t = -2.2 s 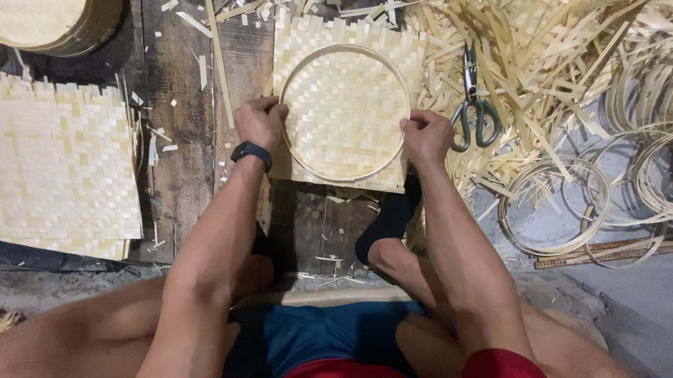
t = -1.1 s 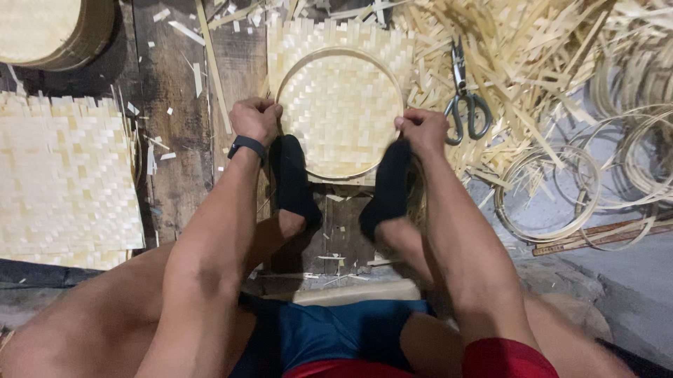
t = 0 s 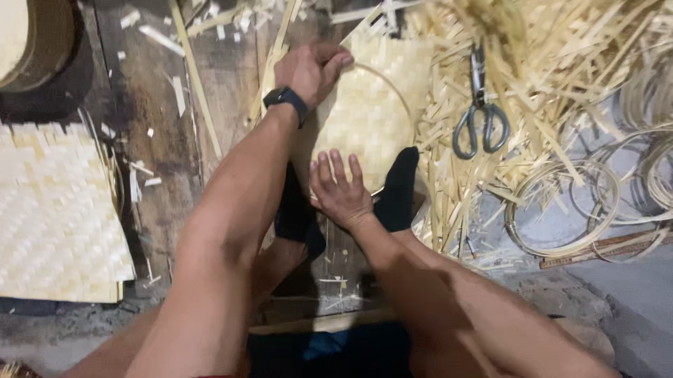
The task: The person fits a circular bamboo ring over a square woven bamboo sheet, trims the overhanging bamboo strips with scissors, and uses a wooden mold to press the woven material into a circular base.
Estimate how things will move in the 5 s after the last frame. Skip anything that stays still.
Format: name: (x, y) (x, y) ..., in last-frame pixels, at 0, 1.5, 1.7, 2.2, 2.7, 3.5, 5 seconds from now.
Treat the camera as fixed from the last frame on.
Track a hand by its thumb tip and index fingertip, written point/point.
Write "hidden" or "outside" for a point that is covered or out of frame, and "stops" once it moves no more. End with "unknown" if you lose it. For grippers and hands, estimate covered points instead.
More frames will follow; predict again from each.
thin bamboo ring: (352, 130) (348, 119) (346, 109) (342, 126) (344, 132) (349, 123) (352, 135)
woven bamboo sheet: (352, 124) (347, 119) (345, 109) (341, 123) (344, 129) (344, 125) (350, 135)
dark metal scissors: (480, 105) (480, 105) (480, 105) (480, 105) (480, 105) (480, 105) (487, 90)
left hand: (347, 51)/(346, 47) (324, 112)/(308, 64) (318, 161)/(336, 115) (312, 181)/(310, 132) (282, 117)/(264, 106) (303, 113)/(272, 105) (342, 139)/(334, 94)
right hand: (314, 195)/(314, 160) (391, 117)/(408, 88) (379, 166)/(376, 125) (401, 193)/(400, 156) (409, 166)/(422, 143) (418, 123)/(420, 116) (462, 120)/(478, 107)

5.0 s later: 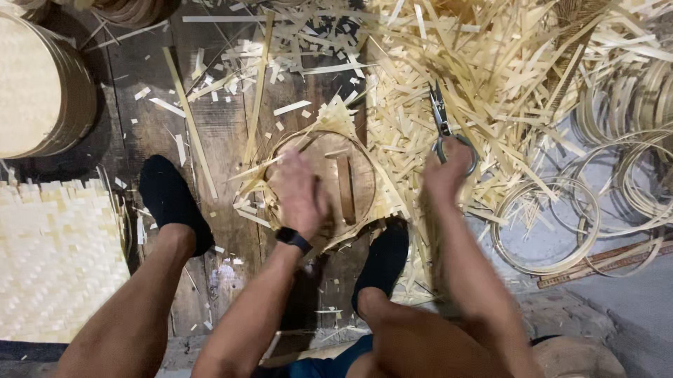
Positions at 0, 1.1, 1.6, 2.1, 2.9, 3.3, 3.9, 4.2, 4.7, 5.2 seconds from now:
dark metal scissors: (445, 131) (434, 179) (395, 170) (396, 178) (386, 152) (380, 143) (391, 148) (382, 146) (376, 138) (375, 146)
left hand: (317, 185)/(303, 149) (341, 198)/(339, 158) (342, 197)/(343, 160) (349, 200)/(344, 159) (346, 204)/(344, 160) (340, 211)/(352, 169) (341, 207)/(355, 191) (334, 222)/(355, 199) (342, 233)/(347, 215) (362, 183)/(315, 163)
right hand: (427, 159)/(439, 146) (425, 196)/(442, 185) (405, 183)/(414, 171) (401, 192)/(406, 195) (393, 166)/(410, 159) (395, 159)/(412, 153) (407, 161)/(415, 154) (397, 158)/(409, 152) (393, 157)/(402, 148) (397, 161)/(405, 160)

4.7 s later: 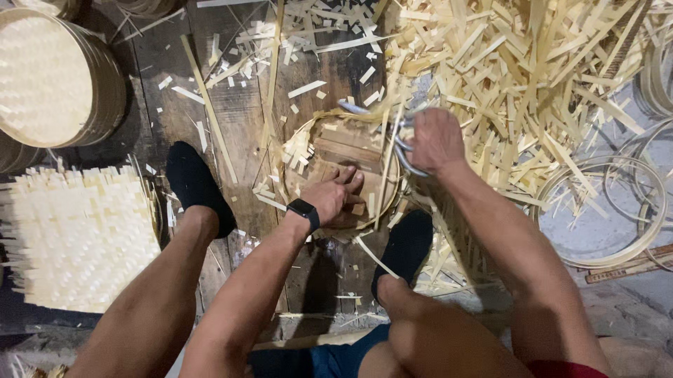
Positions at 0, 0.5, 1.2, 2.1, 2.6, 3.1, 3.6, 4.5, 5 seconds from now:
thin bamboo ring: (343, 172) (340, 176) (338, 177) (338, 172) (340, 176) (339, 175) (339, 176) (331, 174) (329, 175)
round wooden mold: (343, 172) (340, 176) (338, 177) (338, 172) (340, 176) (339, 175) (339, 176) (331, 174) (329, 175)
dark metal scissors: (394, 122) (394, 130) (416, 141) (423, 137) (427, 138) (422, 146) (405, 136) (407, 137) (406, 122)
left hand: (357, 220)/(362, 202) (377, 169)/(329, 149) (373, 198)/(351, 155) (352, 209)/(374, 178) (365, 220)/(372, 202) (365, 167)/(326, 154) (377, 174)/(328, 151) (367, 200)/(343, 148) (359, 207)/(346, 152)
right hand: (411, 141)/(421, 131) (415, 145)/(424, 144) (433, 145)/(436, 138) (436, 145)/(445, 143) (431, 151)/(441, 143) (426, 152)/(439, 140) (431, 147)/(439, 142) (422, 148)/(430, 140) (428, 137)/(433, 141)

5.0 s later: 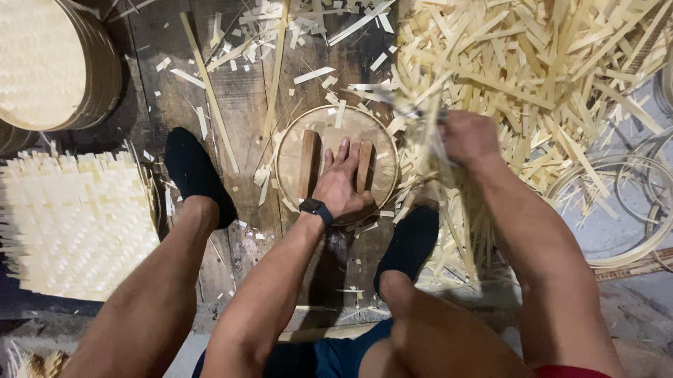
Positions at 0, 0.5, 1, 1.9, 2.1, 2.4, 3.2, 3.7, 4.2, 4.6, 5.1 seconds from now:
thin bamboo ring: (336, 164) (335, 177) (332, 176) (347, 175) (344, 175) (342, 175) (323, 158) (320, 133) (293, 180) (140, 178) (256, 150)
woven bamboo sheet: hidden hidden hidden hidden hidden hidden hidden hidden (293, 180) (140, 178) (256, 150)
round wooden mold: (336, 164) (338, 176) (337, 176) (346, 182) (343, 180) (343, 178) (339, 151) (357, 138) (362, 161) (365, 177) (366, 135)
dark metal scissors: (416, 110) (427, 141) (403, 133) (484, 120) stops
left hand: (366, 198)/(355, 140) (336, 222)/(374, 181) (352, 216)/(376, 187) (358, 122)/(344, 119) (352, 119)/(343, 116) (289, 159)/(282, 159) (311, 188)/(316, 188) (309, 183)/(311, 153) (368, 167)/(364, 127) (200, 114)/(216, 102) (204, 100)/(218, 112)
right hand: (440, 127)/(445, 131) (437, 148)/(448, 152) (423, 137)/(430, 134) (392, 172)/(399, 175) (392, 171)/(399, 172) (397, 181)/(402, 178) (384, 183)/(389, 190) (402, 143)/(396, 138) (374, 153)/(363, 144) (404, 177)/(390, 156) (407, 164)/(385, 153)

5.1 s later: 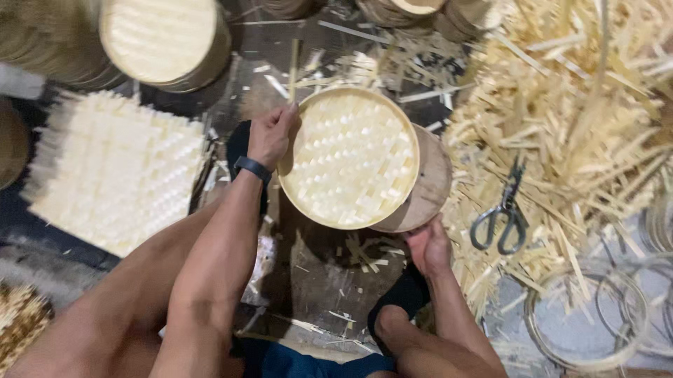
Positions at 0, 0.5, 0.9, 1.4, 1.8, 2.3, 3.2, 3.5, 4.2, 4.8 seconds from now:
thin bamboo ring: (348, 158) (380, 180) (388, 161) (201, 58) (118, 17) (128, 18) (162, 39) stops
woven bamboo sheet: (348, 158) (380, 180) (388, 161) (201, 58) (118, 17) (128, 18) (162, 39) stops
round wooden mold: (410, 181) (400, 183) (392, 185) (392, 185) (392, 185) (392, 185) (392, 185) (392, 185) hidden hidden
woven bamboo sheet: (118, 170) (118, 170) (118, 170) (118, 170) (118, 170) (118, 170) (103, 175) (218, 105) (400, 182) (389, 178)
left hand: (294, 109)/(297, 122) (362, 154)/(360, 145) (370, 232)/(382, 208) (206, 137)/(214, 119) (165, 81)/(169, 69) (177, 78)/(182, 70) (116, 158)/(114, 160) (201, 157)/(202, 156) (343, 173)/(331, 173) (351, 183)/(339, 158)
right hand: (434, 216)/(416, 202) (416, 246)/(414, 239) (410, 242)/(409, 236) (411, 243)/(415, 240) (413, 246)/(416, 242) (414, 243)/(416, 238) (414, 244)/(419, 240) (428, 237)/(426, 235) (444, 208)/(452, 209) (439, 198)/(448, 199)

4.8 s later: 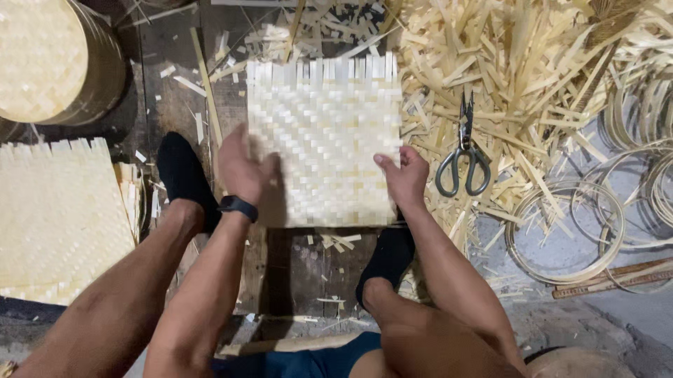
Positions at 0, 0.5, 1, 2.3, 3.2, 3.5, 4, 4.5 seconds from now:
woven bamboo sheet: (324, 144) (332, 131) (327, 127) stops
thin bamboo ring: (563, 231) (563, 231) (582, 240) (307, 194) (324, 180) (327, 171) (315, 147) (307, 132)
left hand: (282, 160)/(262, 136) (328, 213)/(343, 160) (336, 199)/(349, 165) (241, 130)/(264, 135) (242, 129)/(242, 155) (245, 141)/(255, 153) (243, 131)/(252, 148) (238, 130)/(247, 134)
right hand: (377, 154)/(387, 152) (434, 163)/(449, 155) (526, 259)/(531, 254) (455, 93)/(430, 131) (440, 109)/(429, 146) (447, 117)/(426, 146) (435, 121)/(408, 143) (396, 128)/(394, 124)

